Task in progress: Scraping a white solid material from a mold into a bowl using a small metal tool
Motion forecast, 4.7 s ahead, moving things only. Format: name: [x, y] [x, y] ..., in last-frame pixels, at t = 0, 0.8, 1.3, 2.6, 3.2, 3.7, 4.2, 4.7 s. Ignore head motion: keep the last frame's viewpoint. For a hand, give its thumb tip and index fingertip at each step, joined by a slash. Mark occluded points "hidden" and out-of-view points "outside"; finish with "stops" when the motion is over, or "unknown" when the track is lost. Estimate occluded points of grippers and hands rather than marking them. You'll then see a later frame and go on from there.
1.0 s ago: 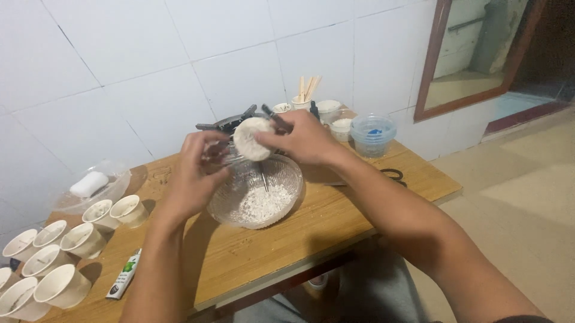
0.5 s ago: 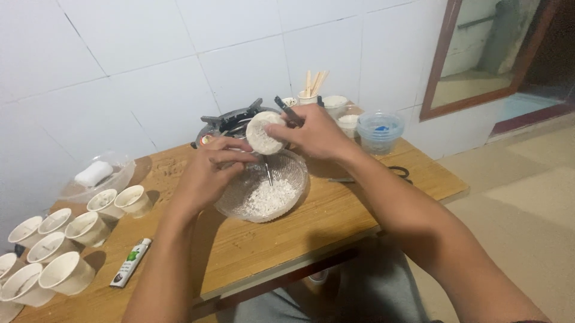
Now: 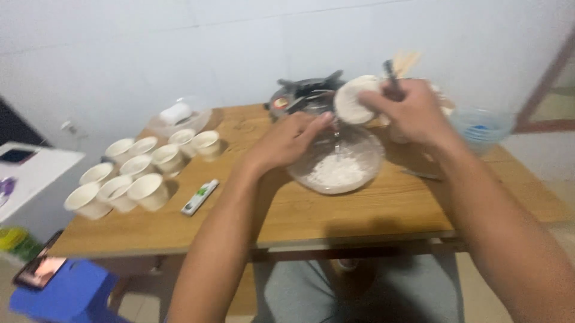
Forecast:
round white solid block: [358, 100] [366, 99] [365, 100] [364, 104] [370, 126] [448, 127] [494, 140] [490, 143]
slim metal utility knife: [394, 86] [407, 83] [405, 83] [402, 87] [401, 112] [499, 136] [541, 154] [521, 160]
left hand: [328, 119]/[336, 135] [305, 134]/[340, 134] [326, 146]/[341, 107] [329, 104]/[339, 117] [314, 149]/[327, 107] [287, 180]/[269, 142] [281, 188]/[270, 156] [316, 208]/[310, 178]
right hand: [353, 94]/[375, 117] [371, 90]/[384, 107] [369, 91]/[373, 105] [363, 94]/[380, 115] [369, 122]/[390, 142] [469, 117]/[445, 126] [520, 129]/[504, 144] [517, 131]/[474, 133]

